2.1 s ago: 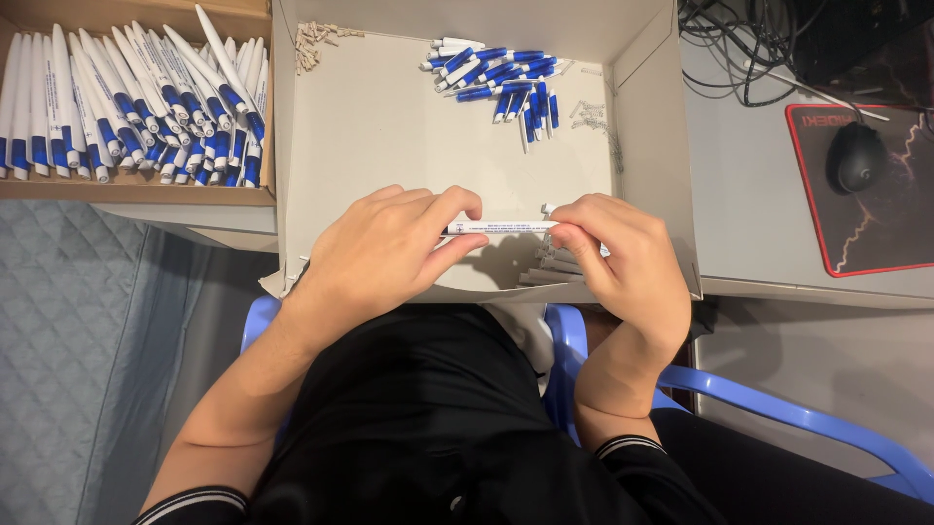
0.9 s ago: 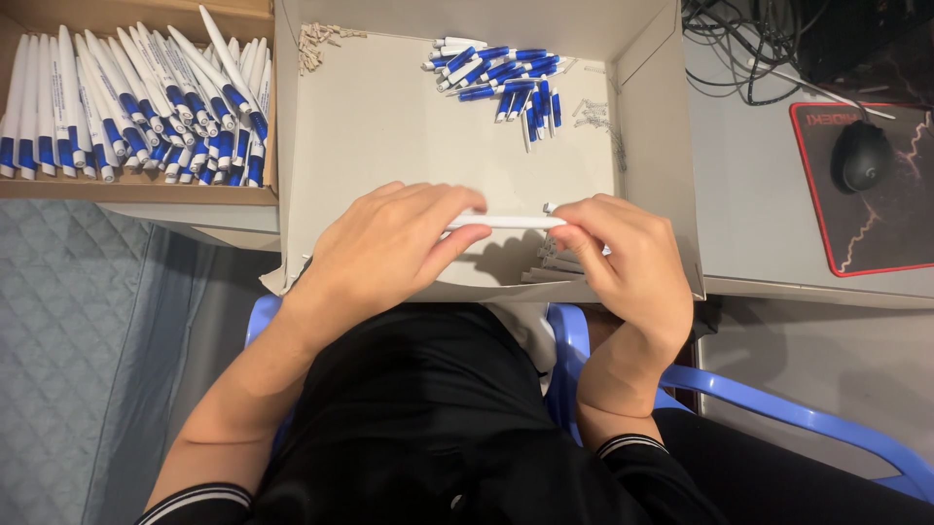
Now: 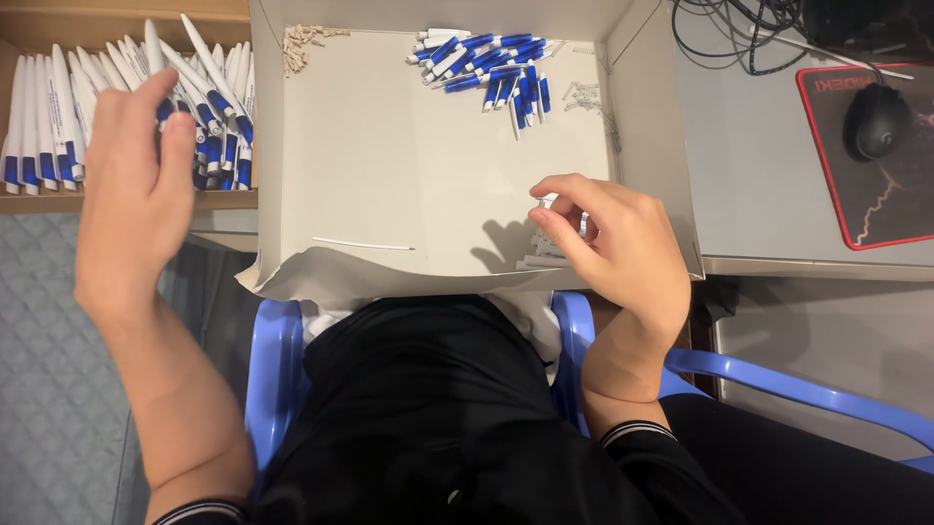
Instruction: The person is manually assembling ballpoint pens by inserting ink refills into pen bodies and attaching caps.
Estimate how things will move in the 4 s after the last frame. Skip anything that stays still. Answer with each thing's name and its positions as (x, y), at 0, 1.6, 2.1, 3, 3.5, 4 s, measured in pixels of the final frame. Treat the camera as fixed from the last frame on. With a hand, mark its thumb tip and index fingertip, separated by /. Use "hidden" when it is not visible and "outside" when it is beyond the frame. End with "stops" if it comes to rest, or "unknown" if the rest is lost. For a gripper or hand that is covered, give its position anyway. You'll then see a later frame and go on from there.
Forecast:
thin white ink refill: (363, 244) (363, 244) (363, 244) (363, 244) (395, 246) hidden

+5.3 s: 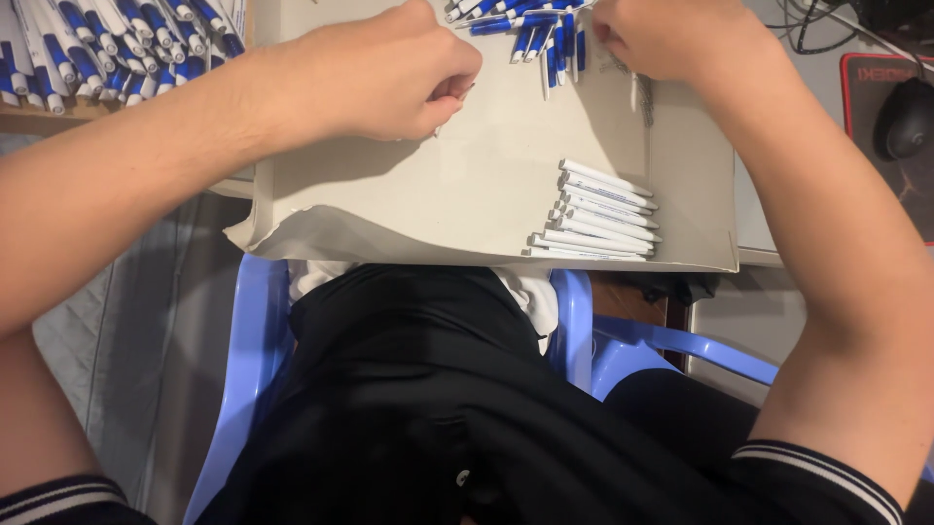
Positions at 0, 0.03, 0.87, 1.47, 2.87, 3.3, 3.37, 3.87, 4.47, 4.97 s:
thin white ink refill: (466, 92) (467, 89) (467, 98) (464, 102) (475, 63) (487, 73) (487, 75) (489, 87) (500, 72) hidden
small metal spring: hidden hidden hidden (479, 90) (493, 47) (515, 68) (519, 70) (517, 99) (530, 93) hidden
white pen barrel: hidden hidden hidden hidden hidden (571, 168) (571, 168) (567, 119) (568, 106) (542, 107)
left hand: (434, 94)/(424, 110) (432, 92)/(424, 110) (431, 106)/(428, 124) (411, 110)/(426, 133) (448, 85)/(430, 85) (435, 74)/(408, 87) (436, 77)/(410, 87) (429, 90)/(419, 92) (415, 85)/(420, 75) (503, 59)/(554, 8)
right hand: (620, 31)/(618, 30) (620, 31)/(619, 32) (552, 56)/(543, 63) (496, 79)/(498, 82) (586, 169)/(603, 179) (588, 158)/(588, 169) (587, 162)/(590, 170) (584, 137)/(580, 121) (575, 121)/(576, 111) (538, 98)/(534, 85)

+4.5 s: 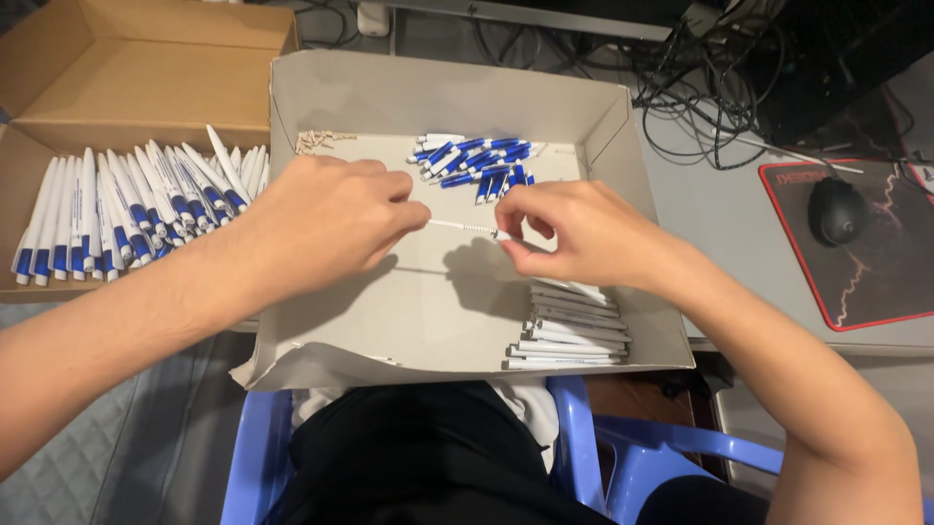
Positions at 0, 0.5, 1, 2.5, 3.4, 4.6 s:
white pen barrel: (508, 238) (485, 241) (476, 265) (475, 261) (473, 267) (475, 257)
small beige plunger piece: hidden hidden hidden (464, 227) (472, 250) hidden
left hand: (389, 232)/(393, 225) (450, 212)/(480, 177) (312, 142)/(325, 152) (455, 220)/(454, 228) (459, 238)/(456, 251) (428, 158)/(416, 148)
right hand: (515, 248)/(515, 241) (481, 236)/(477, 226) (477, 266)/(475, 253) (471, 259)/(462, 255) (475, 262)/(464, 257) (475, 253)/(474, 259)

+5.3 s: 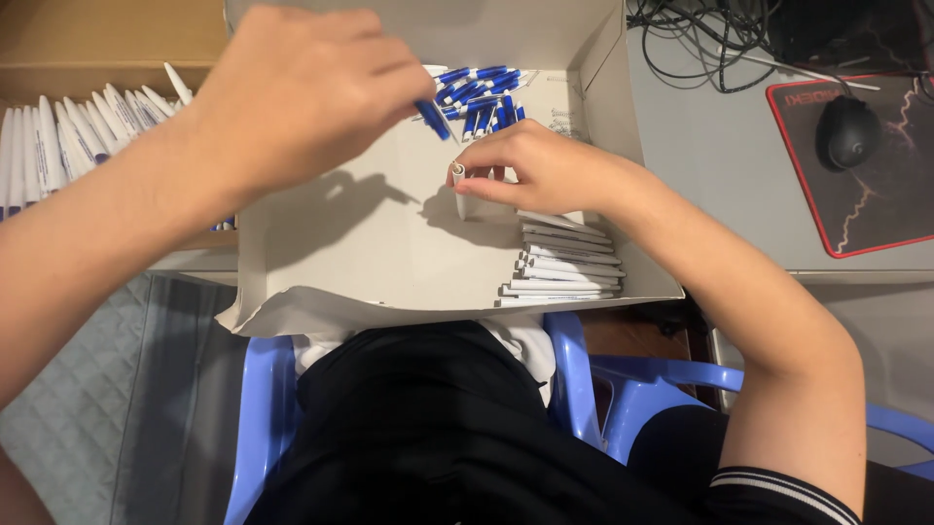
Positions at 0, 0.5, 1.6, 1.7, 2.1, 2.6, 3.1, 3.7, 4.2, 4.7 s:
white pen barrel: (461, 194) (462, 198) (467, 161) (463, 171) (489, 224) (494, 223) (491, 228) (481, 218) (486, 209) (484, 219)
blue pen cap with white clip: (433, 118) (450, 152) (410, 162) (415, 173) (426, 227) hidden hidden (408, 225) (419, 217) (417, 225)
left hand: (390, 72)/(383, 97) (396, 105)/(398, 136) (395, 176)/(397, 151) (400, 191)/(406, 165) (441, 254)/(454, 208) (421, 230)/(427, 225) (424, 233)/(432, 232) (401, 241)/(417, 209) (425, 228)/(433, 209) (435, 236)/(432, 224)
right hand: (461, 187)/(457, 190) (457, 191)/(492, 192) (473, 163)/(480, 174) (474, 176)/(483, 184) (469, 228)/(480, 226) (559, 231)/(552, 235) (540, 224)/(535, 220) (542, 214)/(529, 213) (554, 207)/(535, 213) (539, 219)/(525, 209)

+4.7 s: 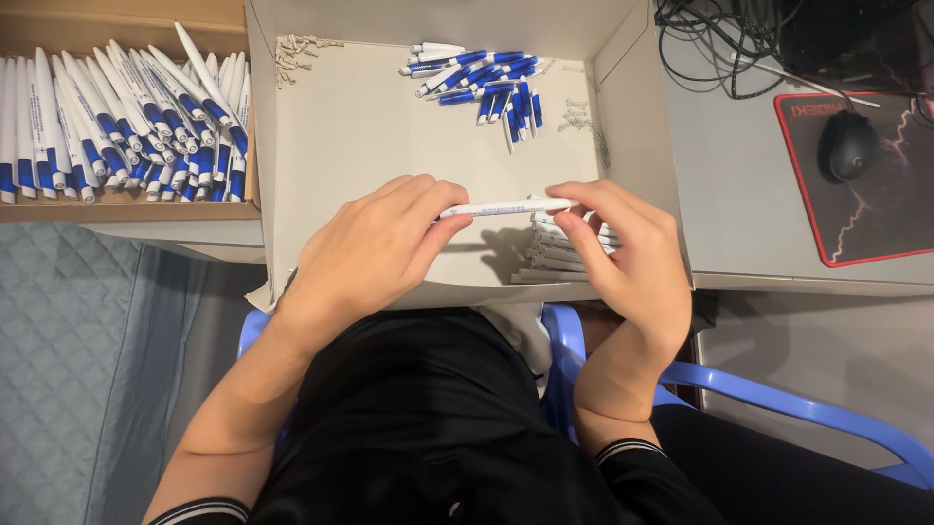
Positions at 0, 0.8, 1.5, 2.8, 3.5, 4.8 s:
left hand: (459, 221)/(455, 209) (463, 232)/(451, 209) (448, 211)/(439, 228) (459, 235)/(460, 210) (455, 215)/(446, 229) (455, 216)/(455, 217)
right hand: (565, 210)/(551, 200) (567, 207)/(558, 209) (561, 215)/(554, 204) (564, 210)/(551, 222) (559, 217)/(546, 206) (556, 218)/(545, 204)

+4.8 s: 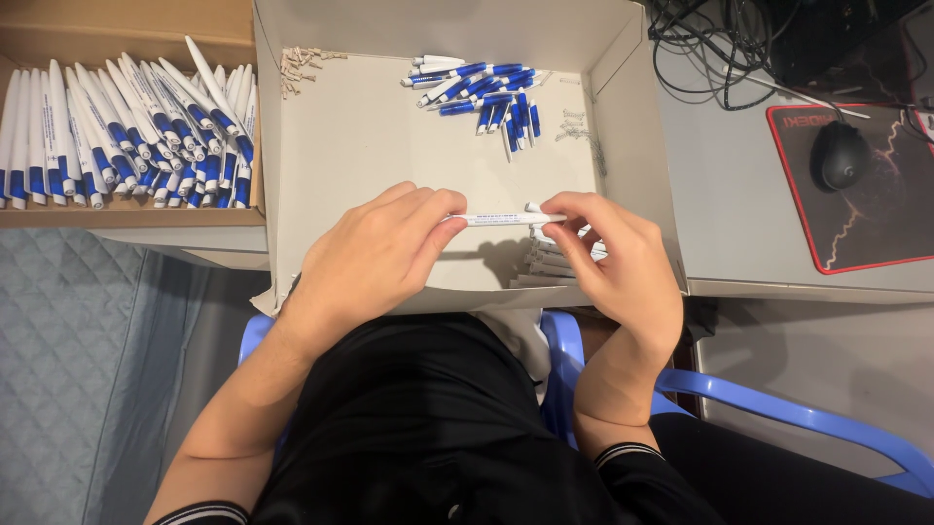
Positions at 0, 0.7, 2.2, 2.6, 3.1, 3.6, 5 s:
white pen barrel: (506, 219) (502, 224) (506, 229) (507, 225) (500, 230) (505, 234) (93, 65)
blue pen cap with white clip: hidden (433, 229) hidden hidden hidden hidden (131, 147)
left hand: (455, 222)/(456, 223) (461, 238)/(458, 217) (459, 242)/(466, 224) (464, 235)/(458, 229) (459, 243)/(459, 223) (471, 242)/(468, 239) (187, 165)/(137, 112)
right hand: (554, 224)/(543, 211) (555, 219)/(542, 234) (550, 226)/(542, 223) (551, 229)/(538, 220) (550, 225)/(539, 236) (546, 233)/(528, 227) (604, 255)/(613, 135)

